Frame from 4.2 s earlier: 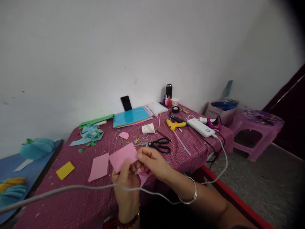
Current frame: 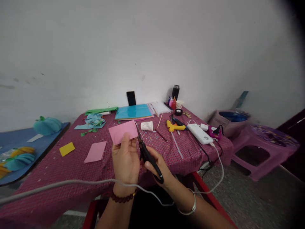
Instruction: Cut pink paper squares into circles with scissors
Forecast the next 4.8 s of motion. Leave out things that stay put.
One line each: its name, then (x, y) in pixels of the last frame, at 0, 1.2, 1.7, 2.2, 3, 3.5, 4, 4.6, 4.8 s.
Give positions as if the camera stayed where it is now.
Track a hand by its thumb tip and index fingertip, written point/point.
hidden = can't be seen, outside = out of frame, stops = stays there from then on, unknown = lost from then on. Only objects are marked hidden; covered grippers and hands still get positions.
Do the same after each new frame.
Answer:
pink paper piece: (123, 132) (124, 133) (124, 132) (125, 132) (132, 137) stops
black-handled scissors: (144, 151) (145, 152) (147, 152) (147, 153) (151, 152) (152, 155) (153, 157) stops
left hand: (130, 132)/(125, 133) (130, 134)/(128, 134) (128, 133)/(128, 135) (130, 133)/(127, 135) (139, 140)/(134, 142) (140, 140)/(134, 140) (139, 141)/(137, 142) (138, 141)/(137, 138) (138, 142)/(136, 140)
right hand: (145, 165)/(140, 148) (146, 166)/(141, 149) (147, 165)/(141, 149) (147, 166)/(142, 152) (153, 166)/(144, 151) (156, 167)/(152, 166) (157, 169)/(148, 160) (160, 170)/(150, 164) (161, 172)/(154, 171)

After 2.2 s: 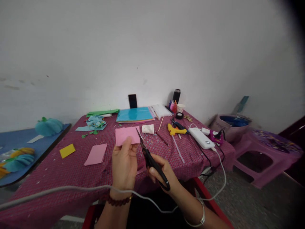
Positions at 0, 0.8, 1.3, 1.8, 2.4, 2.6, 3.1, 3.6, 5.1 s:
pink paper piece: (128, 135) (134, 140) (135, 141) (134, 140) (134, 140) (134, 140) (132, 141) (131, 142) (140, 154)
black-handled scissors: (148, 157) (153, 156) (154, 158) (155, 161) (157, 161) (156, 161) (155, 163) (154, 163) (158, 163)
left hand: (132, 136)/(130, 138) (141, 143)/(136, 145) (142, 144)/(136, 144) (141, 144)/(138, 145) (140, 145)/(139, 141) (140, 146)/(138, 143) (136, 146)/(135, 145) (136, 146)/(136, 146) (142, 157)/(139, 160)
right hand: (149, 171)/(144, 155) (155, 171)/(146, 154) (158, 172)/(153, 170) (159, 174)/(149, 164) (162, 175)/(152, 168) (163, 177)/(156, 176) (161, 177)/(157, 177) (161, 177)/(154, 173) (165, 173)/(160, 176)

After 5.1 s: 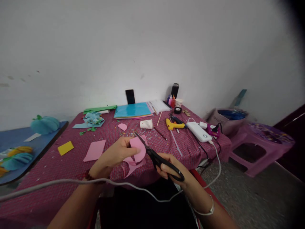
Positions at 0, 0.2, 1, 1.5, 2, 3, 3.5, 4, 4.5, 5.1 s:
pink paper piece: (138, 149) (138, 149) (134, 151) (135, 155) (135, 155) (134, 155) (134, 157) (134, 158) (132, 151) (128, 153)
black-handled scissors: (156, 157) (155, 157) (155, 154) (152, 155) (152, 153) (154, 150) (155, 151) (156, 151) (157, 142) (159, 147)
left hand: (140, 152)/(137, 155) (140, 151)/(136, 154) (136, 152)/(132, 154) (135, 158)/(129, 162) (135, 159)/(131, 161) (134, 160)/(133, 160) (134, 161)/(134, 161) (132, 160)/(131, 159) (135, 153)/(135, 156) (132, 153)/(129, 153)
right hand: (162, 167)/(158, 169) (163, 167)/(158, 169) (163, 166)/(158, 166) (160, 168)/(152, 162) (157, 166)/(149, 158) (159, 162)/(150, 155) (160, 163)/(151, 156) (162, 163)/(153, 156) (160, 149)/(155, 141) (138, 158)/(139, 156)

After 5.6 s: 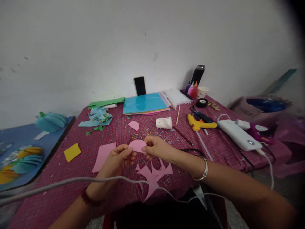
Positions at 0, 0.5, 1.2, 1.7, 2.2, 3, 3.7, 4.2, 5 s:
pink paper piece: (138, 146) (132, 125) (137, 127) (136, 127) (136, 125) (172, 177) (164, 171) (162, 188) (159, 182)
dark red pencil: (183, 135) (183, 135) (183, 135) (183, 135) (183, 135) (183, 135) (179, 130) (183, 177) (165, 184)
left hand: (134, 148)/(132, 151) (131, 126)/(129, 128) (137, 130)/(137, 131) (131, 127)/(137, 128) (135, 129)/(136, 131) (170, 180)/(169, 172) (169, 168)/(167, 159) (161, 182)/(164, 170) (156, 185)/(164, 176)
right hand: (142, 148)/(145, 147) (140, 126)/(138, 123) (179, 132)/(174, 130) (182, 142)/(175, 137) (180, 143)/(177, 142) (172, 176)/(178, 180) (178, 133)/(178, 129) (199, 201)/(186, 188) (184, 206)/(166, 189)

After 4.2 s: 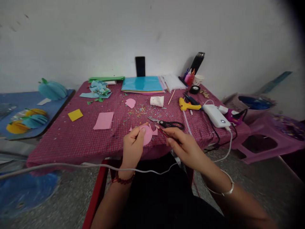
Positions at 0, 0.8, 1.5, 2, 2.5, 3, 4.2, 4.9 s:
pink paper piece: (146, 134) (144, 131) (142, 133) (143, 132) (142, 131) (142, 129) (142, 134) (142, 128)
dark red pencil: (163, 132) (149, 134) (155, 131) (151, 133) (149, 136) (149, 140) (151, 137) (154, 134)
left hand: (145, 129)/(149, 125) (142, 131)/(149, 128) (138, 128)/(142, 123) (140, 129)/(142, 125) (140, 130)/(143, 125) (140, 131)/(142, 126) (142, 131)/(144, 130) (143, 128)/(139, 127)
right hand: (169, 140)/(162, 132) (158, 142)/(148, 133) (162, 138)/(154, 130) (158, 142)/(149, 127) (157, 143)/(147, 129) (155, 145)/(145, 132) (157, 145)/(147, 130) (161, 143)/(153, 128)

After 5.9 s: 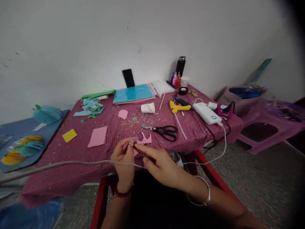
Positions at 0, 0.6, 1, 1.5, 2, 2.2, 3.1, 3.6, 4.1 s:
dark red pencil: (141, 152) (147, 146) (144, 147) (144, 143) (146, 145) (145, 146) (144, 146) (143, 147) (141, 146)
left hand: (132, 141)/(133, 140) (131, 141)/(127, 143) (135, 142)/(131, 144) (133, 142)/(129, 145) (131, 143)/(128, 143) (132, 144)/(129, 146) (133, 143)/(135, 141) (131, 143)/(137, 142) (133, 143)/(138, 143)
right hand: (147, 158)/(134, 144) (151, 154)/(142, 141) (148, 154)/(139, 140) (147, 151)/(139, 139) (152, 151)/(143, 140) (149, 152)/(140, 143) (148, 153)/(137, 141) (150, 153)/(138, 141) (149, 153)/(138, 144)

